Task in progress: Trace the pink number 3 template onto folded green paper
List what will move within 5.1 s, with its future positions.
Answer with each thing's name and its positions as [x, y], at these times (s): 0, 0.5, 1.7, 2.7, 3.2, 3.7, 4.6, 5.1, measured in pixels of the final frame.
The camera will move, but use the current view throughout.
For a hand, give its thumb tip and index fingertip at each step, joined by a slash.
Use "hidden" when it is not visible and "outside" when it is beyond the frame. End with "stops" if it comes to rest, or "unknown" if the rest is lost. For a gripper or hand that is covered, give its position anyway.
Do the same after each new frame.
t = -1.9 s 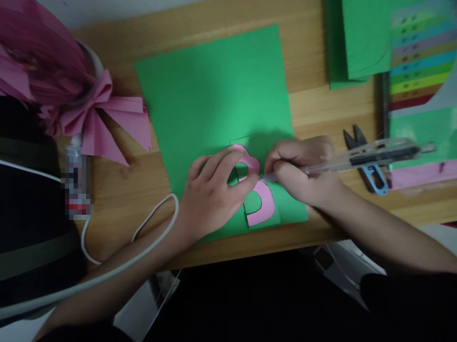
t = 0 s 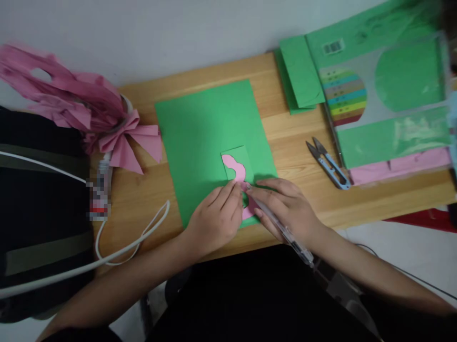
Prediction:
clear pen with black clip: [283, 231] [301, 182] [298, 179] [305, 188] [305, 185] [305, 197] [309, 209] [312, 213]
right hand: [257, 207]/[246, 193] [265, 167]/[255, 162] [256, 171]/[252, 183] [260, 175]/[255, 184] [261, 173]/[255, 184] [262, 179]/[257, 187] [266, 185]/[261, 191] [268, 189]/[263, 194]

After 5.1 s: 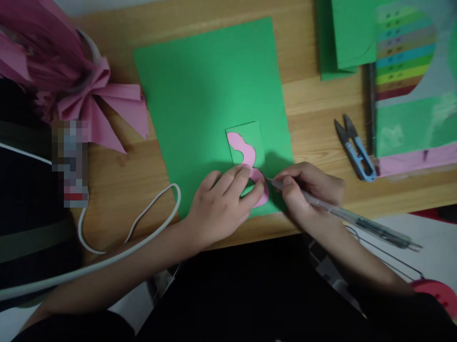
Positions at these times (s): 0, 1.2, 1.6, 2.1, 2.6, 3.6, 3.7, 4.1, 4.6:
clear pen with black clip: [340, 213] [341, 214] [337, 211] [338, 213] [347, 211] [350, 213] [352, 211] [355, 210] [341, 209]
right hand: [283, 178]/[276, 185] [282, 179]/[275, 187] [281, 175]/[275, 182] [281, 177]/[274, 181] [285, 179]/[279, 185] [287, 180]/[281, 186] [288, 180]/[282, 187] [293, 176]/[286, 184] [285, 178]/[278, 183]

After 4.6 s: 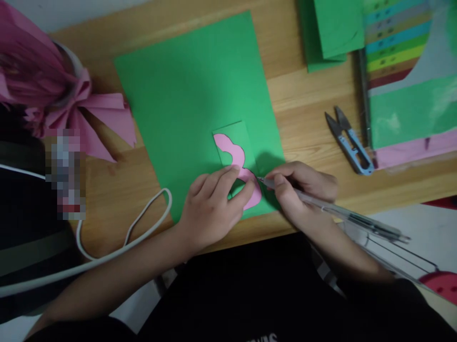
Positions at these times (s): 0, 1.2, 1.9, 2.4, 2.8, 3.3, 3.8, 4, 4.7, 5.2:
clear pen with black clip: [331, 208] [328, 216] [333, 228] [331, 230] [332, 233] [328, 235] [327, 235] [328, 238] [329, 246] [336, 249]
left hand: [239, 192]/[252, 183] [243, 193]/[251, 188] [241, 193]/[254, 187] [241, 200]/[254, 189] [244, 200]/[254, 191] [243, 201]/[255, 193] [241, 199]/[254, 191] [242, 199]/[254, 190] [244, 200]/[256, 192] [246, 201]/[256, 192]
right hand: [274, 177]/[268, 183] [273, 181]/[266, 187] [275, 187]/[269, 194] [275, 190]/[270, 196] [276, 192]/[271, 197] [276, 193]/[271, 199] [276, 195]/[270, 199] [277, 197]/[271, 202] stops

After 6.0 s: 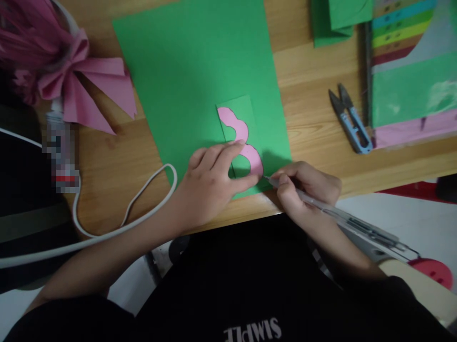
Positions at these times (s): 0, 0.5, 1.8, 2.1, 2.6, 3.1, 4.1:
clear pen with black clip: [333, 213] [332, 213] [301, 226] [301, 225] [309, 223] [310, 223] [316, 220]
left hand: [247, 182]/[255, 172] [247, 185]/[254, 180] stops
right hand: [281, 176]/[274, 183] [279, 177]/[273, 185] [253, 192]/[248, 199] [252, 192]/[246, 198] [260, 190]/[253, 193] [261, 190]/[253, 195] [267, 186]/[258, 194]

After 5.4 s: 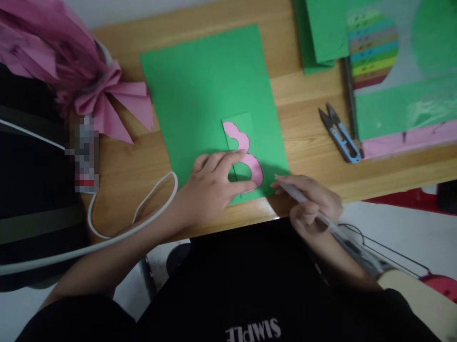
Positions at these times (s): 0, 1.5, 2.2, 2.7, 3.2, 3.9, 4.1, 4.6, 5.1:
clear pen with black clip: [330, 226] [280, 221] [282, 218] [292, 129] [285, 135] [292, 133] [296, 131] [300, 128] [295, 131]
left hand: [240, 188]/[255, 185] [242, 190]/[250, 185] [227, 184]/[240, 160] stops
right hand: [291, 199]/[274, 186] [260, 189]/[251, 176] [260, 184]/[250, 177] [240, 118]/[234, 140] [241, 135]/[238, 150] [248, 133]/[243, 146] [252, 133]/[244, 144] [254, 129]/[245, 139] [252, 127]/[244, 136]

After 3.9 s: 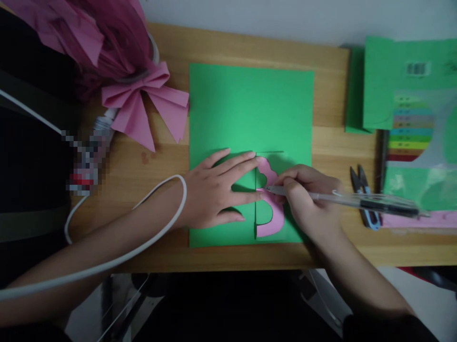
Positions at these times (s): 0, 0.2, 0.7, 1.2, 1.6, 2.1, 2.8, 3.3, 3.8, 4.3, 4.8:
clear pen with black clip: [341, 200] [346, 199] [350, 198] [344, 199] [338, 199] [351, 193] [332, 196] [346, 202] [351, 198] [323, 194] [322, 195]
right hand: [285, 178]/[277, 190] [288, 178]/[279, 188] [291, 175]/[280, 183] [289, 172]/[280, 180] [286, 171]/[278, 178] [296, 168]/[285, 175] [280, 170]/[273, 177] [289, 174]/[280, 183] [292, 168]/[282, 176] [279, 166]/[268, 172] [276, 165]/[268, 172]

